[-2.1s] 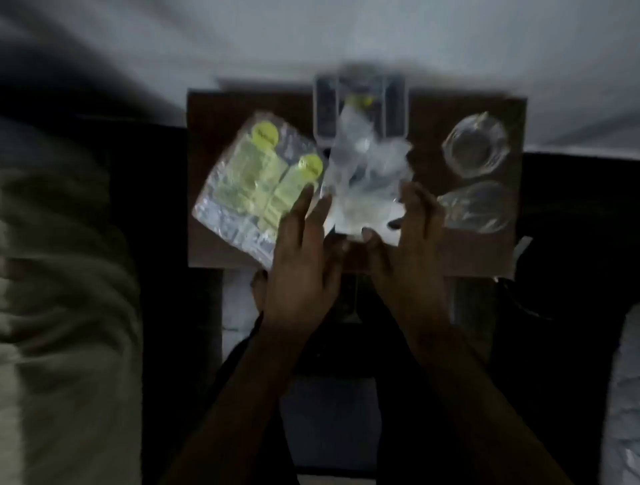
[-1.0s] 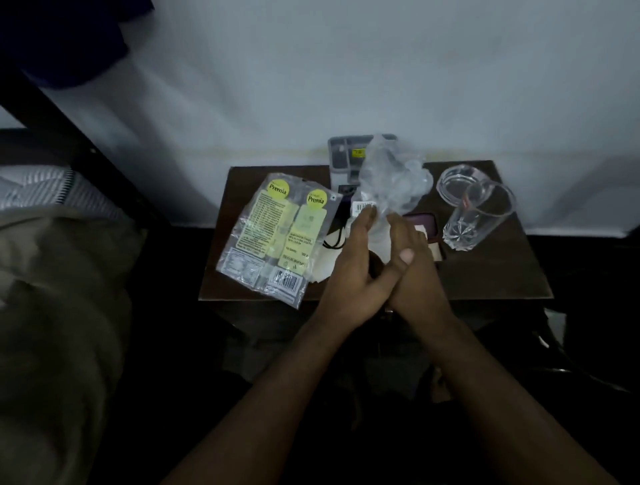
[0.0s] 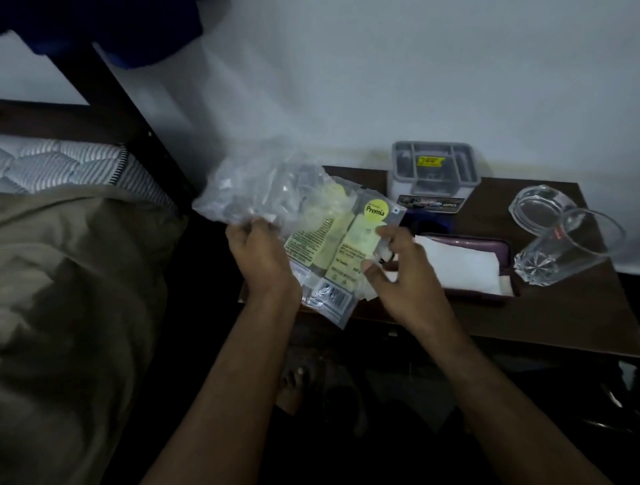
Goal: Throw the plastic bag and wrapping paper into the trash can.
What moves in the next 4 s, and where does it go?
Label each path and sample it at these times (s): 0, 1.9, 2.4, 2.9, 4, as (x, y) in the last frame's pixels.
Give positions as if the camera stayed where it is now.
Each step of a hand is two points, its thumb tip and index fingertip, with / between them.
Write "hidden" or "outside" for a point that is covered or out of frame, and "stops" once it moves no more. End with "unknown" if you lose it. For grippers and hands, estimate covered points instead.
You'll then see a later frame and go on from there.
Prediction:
clear crumpled plastic bag: (265, 190) hidden outside outside outside
plastic wrapper with yellow-green labels: (338, 248) hidden outside hidden outside

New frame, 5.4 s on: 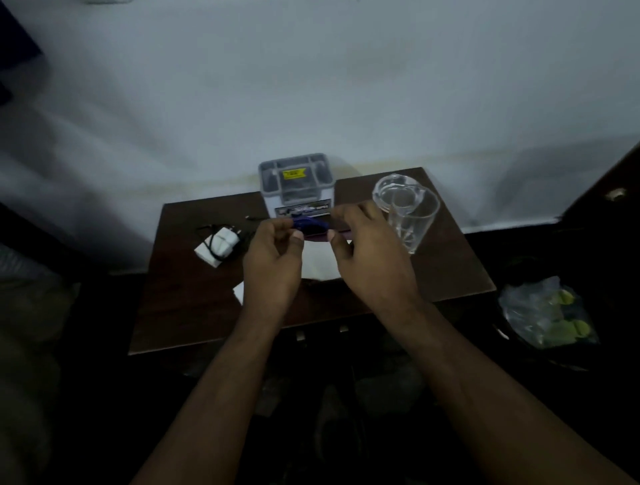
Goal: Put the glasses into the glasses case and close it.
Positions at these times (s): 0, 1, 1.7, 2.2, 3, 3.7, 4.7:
white tissue paper: (320, 260) (315, 257) (311, 255) (260, 260) (246, 256) stops
blue-framed glasses: (312, 225) (312, 225) (312, 225) (312, 225) (298, 220) (301, 219) (325, 235)
left hand: (297, 230)/(294, 222) (304, 263)/(305, 251) (298, 261)/(306, 266) (219, 229)/(220, 260) (269, 221)/(273, 219) (289, 229)/(284, 217) (306, 224)/(319, 226)
right hand: (332, 228)/(333, 210) (314, 266)/(317, 240) (311, 252)/(314, 236) (273, 262)/(267, 258) (311, 233)/(307, 227) (322, 226)/(316, 222) (342, 229)/(333, 217)

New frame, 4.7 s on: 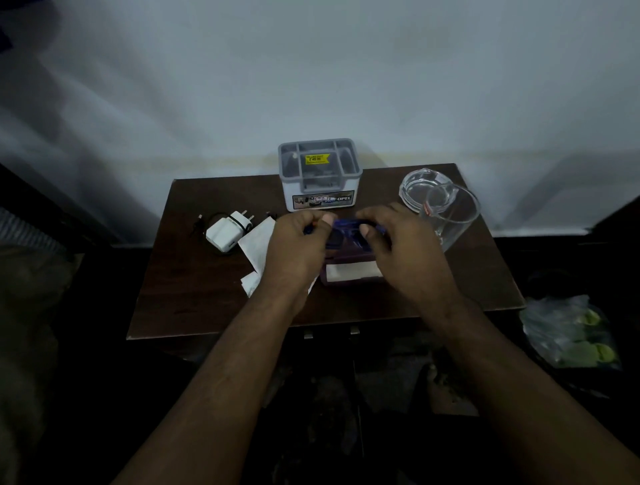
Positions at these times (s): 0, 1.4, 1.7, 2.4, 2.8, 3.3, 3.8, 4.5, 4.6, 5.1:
blue-framed glasses: (346, 231) (348, 268) (348, 268) hidden hidden hidden hidden hidden hidden hidden
purple glasses case: (355, 262) (352, 252) (345, 251) (344, 254) (348, 259) (331, 233) (331, 235) (360, 242) (363, 240) (364, 238)
left hand: (328, 217)/(342, 221) (336, 261)/(334, 231) (325, 263)/(320, 225) (311, 271)/(321, 229) (321, 262)/(324, 229) (320, 207)/(321, 216) (319, 215)/(328, 224) (328, 197)/(368, 235) (331, 197)/(374, 236) (310, 190)/(349, 217)
right hand: (367, 226)/(358, 212) (334, 278)/(353, 206) (336, 294)/(346, 213) (328, 266)/(351, 230) (355, 277)/(358, 245) (327, 259)/(330, 209) (335, 266)/(336, 204) (362, 270)/(356, 223) (361, 275)/(364, 227) (348, 254)/(368, 209)

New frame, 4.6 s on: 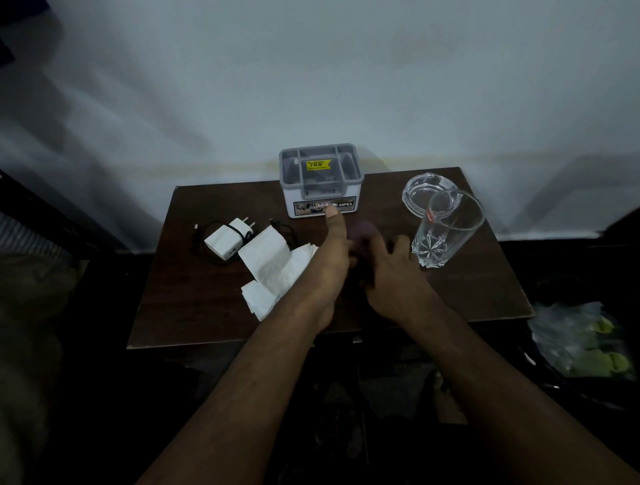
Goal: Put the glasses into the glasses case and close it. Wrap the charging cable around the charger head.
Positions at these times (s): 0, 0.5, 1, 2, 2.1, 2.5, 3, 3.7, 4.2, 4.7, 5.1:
white tissue paper: (276, 260) (276, 260) (276, 260) (293, 283) (293, 284) (288, 266) (317, 270) (329, 272) stops
purple glasses case: (365, 247) (365, 245) (378, 254) stops
black charging cable: (240, 231) (240, 231) (260, 224) (220, 227) (252, 231) (260, 229) (234, 195) (233, 201) (206, 260) (185, 411) (213, 328)
left hand: (331, 205)/(375, 244) (309, 198)/(350, 225) (234, 210)/(254, 222) (264, 219)/(273, 227) (253, 211)/(273, 226) (229, 192)/(265, 210) (217, 183)/(222, 182) (205, 182)/(206, 185) (191, 247)/(174, 233) (143, 361)/(131, 352) (204, 329)/(205, 301)
right hand: (363, 283)/(365, 234) (349, 262)/(370, 216) (279, 250)/(285, 215) (294, 241)/(289, 218) (285, 242)/(293, 216) (269, 263)/(292, 191) (318, 231)/(337, 204) (275, 225)/(266, 218) (250, 251)/(257, 226) (262, 362)/(243, 343) (260, 322)/(234, 300)

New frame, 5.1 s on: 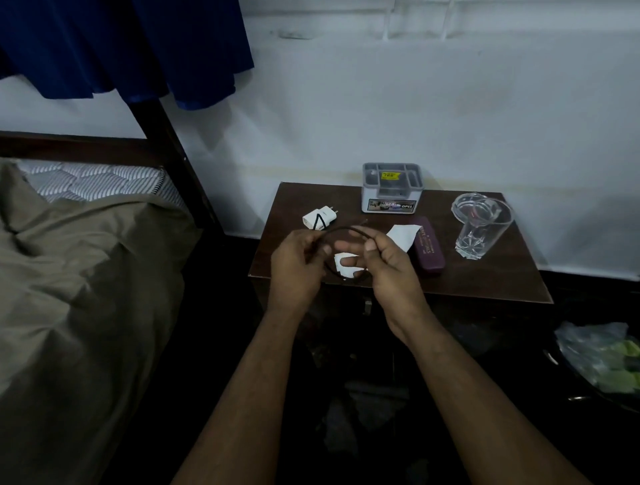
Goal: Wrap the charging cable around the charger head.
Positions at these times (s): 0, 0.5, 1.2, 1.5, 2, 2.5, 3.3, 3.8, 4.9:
black charging cable: (342, 238) (318, 230) (296, 200) (284, 195) (303, 218) (324, 205) (347, 217) (352, 202) (342, 215)
white charger head: (319, 218) (319, 218) (319, 218) (319, 218) (319, 218) (319, 218) (319, 218) (319, 218) (307, 200)
left hand: (324, 250)/(326, 235) (303, 203)/(304, 224) (233, 191)/(295, 217) (223, 196)/(280, 201) (241, 186)/(280, 193) (298, 207)/(301, 215) (316, 223)/(317, 215) (322, 199)/(328, 205) (322, 187)/(314, 191)
right hand: (366, 241)/(351, 229) (346, 215)/(333, 217) (303, 253)/(308, 222) (295, 263)/(299, 238) (323, 214)/(315, 225) (353, 199)/(339, 210) (356, 228)/(379, 203) (345, 215)/(338, 214) (345, 205)/(344, 209)

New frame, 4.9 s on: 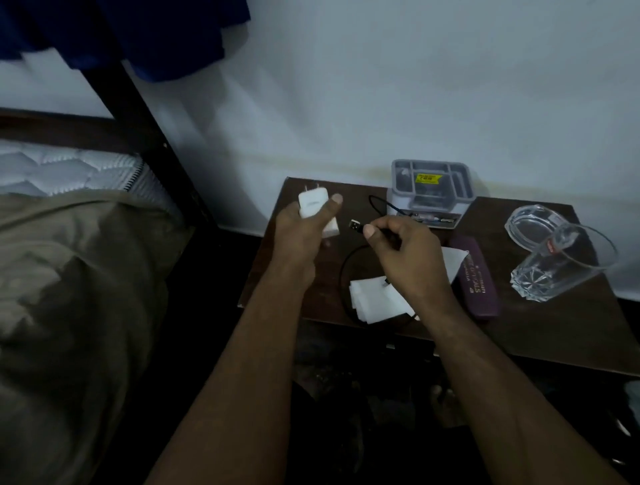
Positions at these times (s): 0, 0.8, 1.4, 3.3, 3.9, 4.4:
black charging cable: (365, 240) (360, 245) (357, 249) (355, 244) (356, 245) (373, 210)
white charger head: (317, 210) (327, 218) (335, 226) (332, 246) (332, 225) (296, 193)
left hand: (339, 198)/(328, 203) (309, 175)/(332, 203) (323, 181)/(342, 207) (336, 232)/(333, 231) (346, 201)/(340, 200) (279, 166)/(296, 172)
right hand: (369, 227)/(367, 230) (362, 226)/(360, 237) (358, 236)/(355, 246) (365, 254)/(351, 240) (357, 245)/(351, 240) (396, 223)/(395, 229)

